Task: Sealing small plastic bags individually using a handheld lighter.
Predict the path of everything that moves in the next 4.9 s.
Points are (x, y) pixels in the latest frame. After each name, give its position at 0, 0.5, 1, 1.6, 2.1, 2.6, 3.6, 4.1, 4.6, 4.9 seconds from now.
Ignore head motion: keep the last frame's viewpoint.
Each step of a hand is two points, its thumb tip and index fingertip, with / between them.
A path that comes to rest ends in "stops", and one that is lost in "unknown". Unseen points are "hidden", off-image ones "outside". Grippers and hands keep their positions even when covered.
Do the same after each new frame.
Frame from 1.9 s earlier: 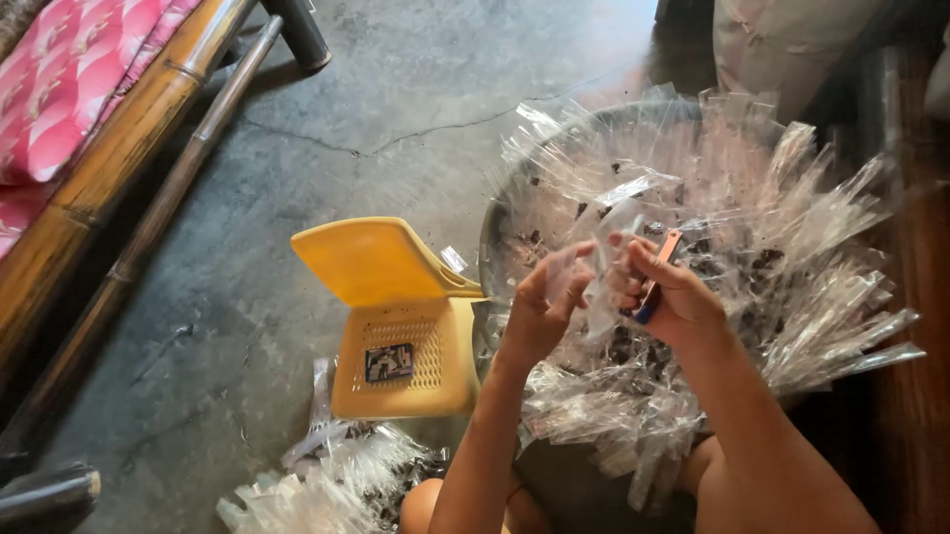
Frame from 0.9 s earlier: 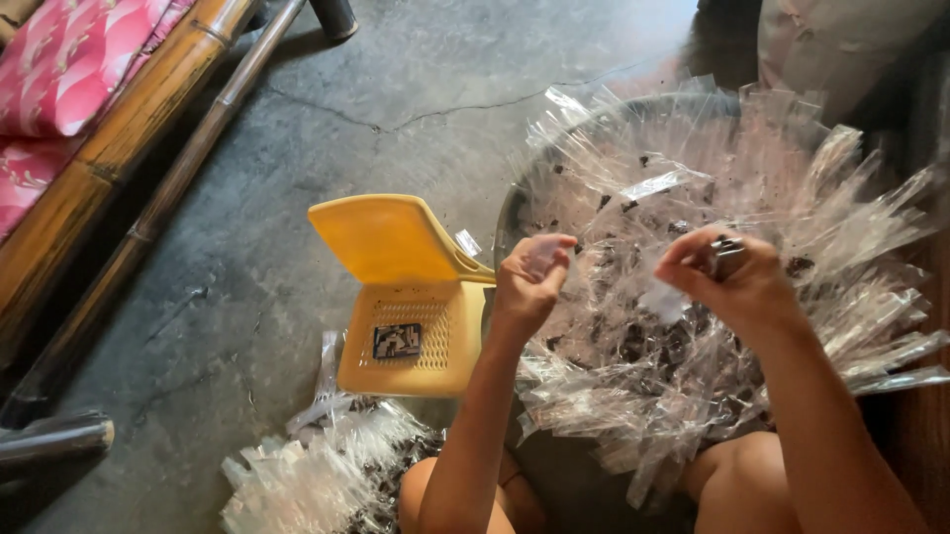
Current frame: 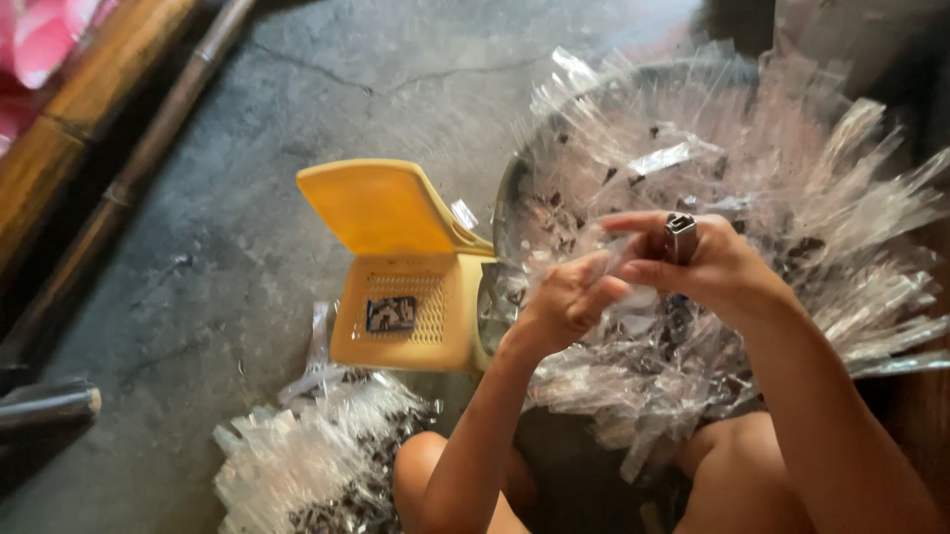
small metal stapler with blue end: (680, 240) (788, 242) (771, 248) (668, 248) (673, 231) (666, 230) (706, 220) (657, 249) (601, 282) (550, 321)
bunch of clear plastic sleeves: (620, 276) (700, 231) (681, 228) (601, 298) (602, 269) (596, 261) (451, 362) (263, 507) hidden hidden
left hand: (623, 284)/(619, 285) (575, 375)/(598, 346) (519, 342)/(513, 340) (589, 267)/(560, 204) (605, 283)/(616, 308) (606, 279)/(613, 296) (454, 393)/(470, 397) (297, 506)/(273, 530) (296, 504)/(247, 504) (448, 340)/(440, 323)
right hand: (620, 280)/(613, 234) (757, 200)/(776, 189) (728, 214)/(748, 197) (620, 278)/(610, 240) (615, 259)/(625, 249) (609, 237)/(616, 234) (684, 176)/(662, 207) unknown

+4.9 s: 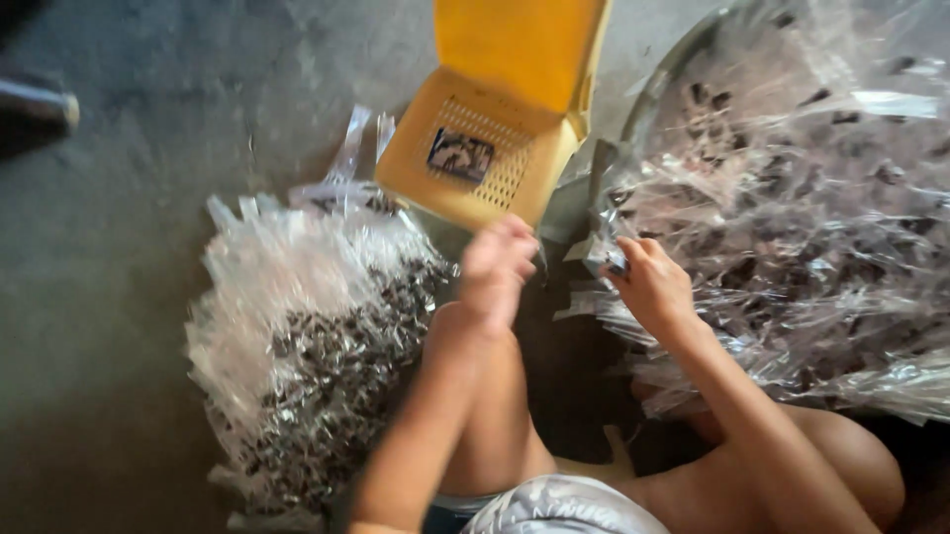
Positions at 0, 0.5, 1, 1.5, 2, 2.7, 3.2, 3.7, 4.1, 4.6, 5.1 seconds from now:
small metal stapler with blue end: (620, 268) (874, 239) outside outside outside outside outside outside outside outside outside
bunch of clear plastic sleeves: hidden (769, 258) (885, 254) (883, 222) (920, 240) (935, 237) outside outside (883, 259) (915, 258) (925, 266)
left hand: (519, 246)/(514, 223) (592, 222)/(579, 210) (713, 58)/(712, 49) (807, 97)/(801, 75) (920, 242)/(940, 218) (860, 279)/(897, 272) (785, 166)/(805, 142) (829, 141)/(831, 131) (921, 211)/(915, 191) (890, 245)/outside (792, 275)/(923, 236)
right hand: (606, 277)/(618, 254) (815, 232)/(813, 235) outside (933, 222)/(949, 199) (944, 239)/(949, 220) outside outside outside (925, 242)/(936, 198) outside outside

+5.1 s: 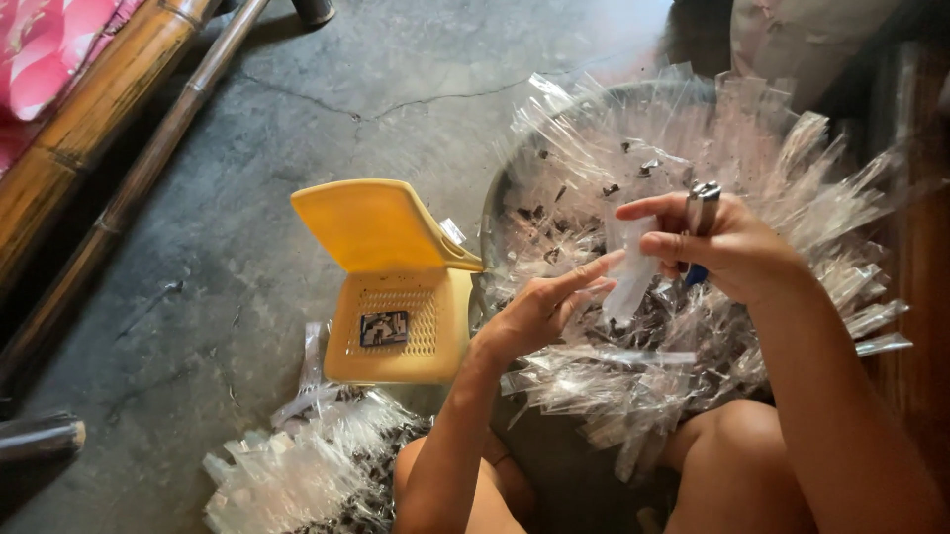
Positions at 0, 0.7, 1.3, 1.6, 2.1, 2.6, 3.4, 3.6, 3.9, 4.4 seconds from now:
small metal stapler with blue end: (701, 223) (693, 228) (625, 257) (608, 253) (701, 302) (689, 280) (773, 216) (753, 216) (728, 232) (724, 199)
bunch of clear plastic sleeves: (629, 270) (623, 282) (578, 257) (582, 302) (224, 428) hidden hidden hidden hidden hidden
bunch of clear plastic sleeves: hidden hidden hidden hidden hidden hidden (686, 219) (671, 220) (658, 248) (642, 238)
left hand: (579, 306)/(611, 254) (579, 319)/(609, 258) (585, 273)/(595, 309) (588, 321)/(594, 342) (263, 460)/(256, 460) (304, 419)/(270, 415) (596, 155)/(578, 168) (589, 157)/(593, 149) (609, 176)/(612, 164) (592, 242)/(592, 225)
right hand: (650, 246)/(627, 218) (648, 258)/(637, 239) (602, 228)/(593, 228) (591, 211)/(589, 262) (681, 312)/(703, 309) (680, 301)/(683, 297) (715, 216)/(720, 207) (705, 212)/(709, 206) (681, 229)/(681, 220) (670, 182)/(671, 177)

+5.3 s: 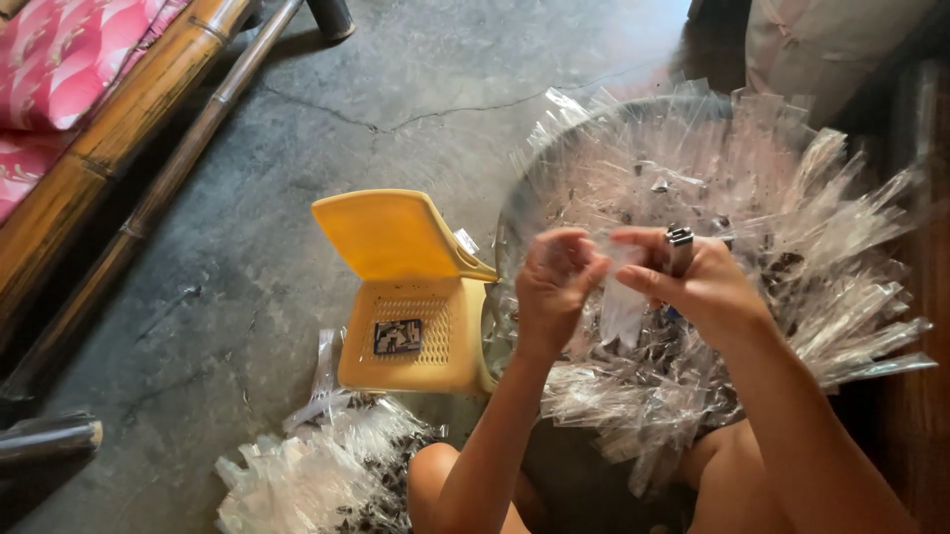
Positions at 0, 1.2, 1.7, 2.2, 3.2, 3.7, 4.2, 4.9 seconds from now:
small metal stapler with blue end: (678, 257) (766, 236) (782, 247) (679, 256) (643, 277) (688, 276) (594, 372) (582, 317)
bunch of clear plastic sleeves: (620, 301) (680, 301) (673, 252) (616, 294) (605, 297) (442, 391) (292, 532) hidden
left hand: (606, 270)/(583, 236) (680, 345)/(681, 355) (519, 276)/(519, 276) (602, 270)/(589, 236) (603, 318)/(608, 338) (439, 426)/(448, 418) outside (517, 374)/(536, 395)
right hand: (629, 276)/(623, 243) (703, 261)/(705, 235) (718, 251)/(730, 242) (629, 281)/(626, 233) (632, 225)/(603, 259) (664, 248)/(668, 259) (598, 379)/(583, 367) (580, 334)/(567, 313)

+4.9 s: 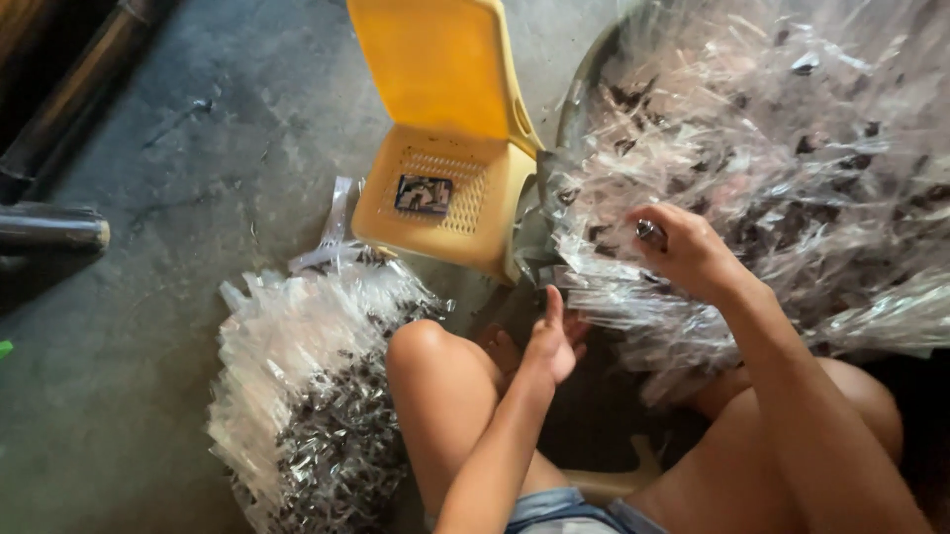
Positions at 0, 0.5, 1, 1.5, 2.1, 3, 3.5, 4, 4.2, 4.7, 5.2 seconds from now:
small metal stapler with blue end: (649, 233) (809, 180) (799, 212) (829, 140) (840, 150) (905, 139) (856, 148) (777, 177) (787, 172) (795, 159) (764, 167)
bunch of clear plastic sleeves: hidden (722, 212) (692, 236) (717, 192) (709, 202) (731, 201) (714, 174) (692, 230) (705, 218) (705, 196) (699, 197)
left hand: (552, 285)/(563, 312) (575, 181)/(574, 175) (697, 123)/(670, 113) (707, 185)/(700, 157) (668, 209)/(680, 175) (560, 260)/(540, 239) (565, 188)/(578, 153) (668, 220)/(641, 123) (658, 239)/(646, 141) (700, 207)/(703, 251) (701, 215)/(690, 237)
right hand: (641, 252)/(632, 225) (740, 175)/(751, 167) (737, 198)/(739, 169) (754, 150)/(763, 130) (762, 154)/(772, 136) (797, 160)/(811, 145) (769, 155)/(779, 141) (720, 195)/(708, 145) (722, 192)/(713, 160) (730, 162)/(743, 146) (788, 93)/(719, 143)

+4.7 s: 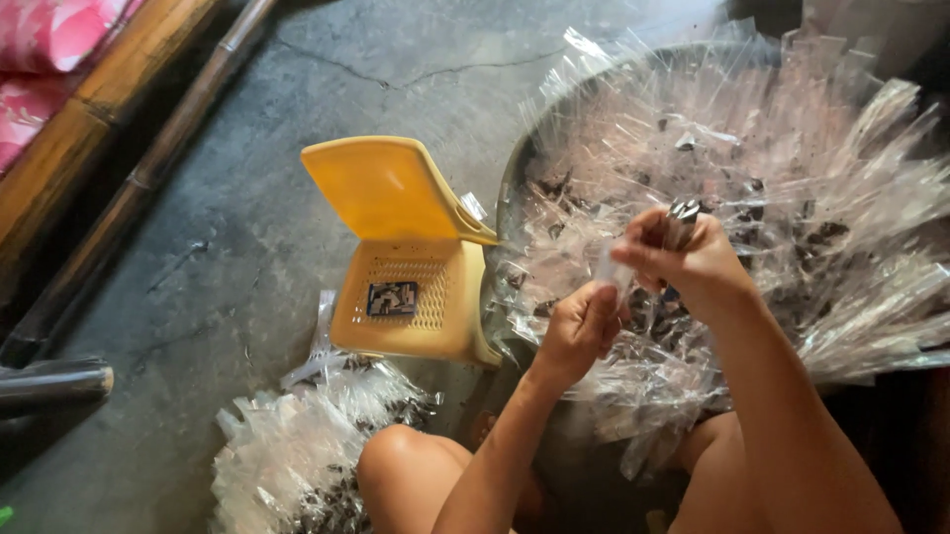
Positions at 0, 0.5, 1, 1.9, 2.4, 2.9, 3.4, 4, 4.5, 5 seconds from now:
small metal stapler with blue end: (677, 237) (652, 247) (695, 215) (612, 253) (707, 197) (735, 205) (684, 215) (680, 224) (650, 241) (803, 204)
bunch of clear plastic sleeves: (612, 276) (605, 278) (377, 297) hidden hidden hidden hidden hidden hidden hidden
bunch of clear plastic sleeves: hidden hidden hidden (613, 289) (660, 243) (657, 242) (607, 263) (616, 272) (603, 279) (664, 207)
left hand: (606, 287)/(622, 323) (607, 295)/(607, 313) (356, 377)/(378, 365) (567, 343)/(567, 346) (551, 282)/(539, 284) (588, 212)/(573, 193) (607, 233)/(589, 211) (608, 248)/(594, 214) (550, 234)/(576, 182) (547, 252)/(546, 245)
right hand: (626, 245)/(634, 231) (652, 189)/(614, 231) (670, 191)/(674, 200) (597, 270)/(606, 258) (663, 208)/(669, 201) (672, 215)/(670, 193) (634, 228)/(638, 220) (632, 245)/(626, 230) (608, 279)/(590, 247) (734, 189)/(748, 174)

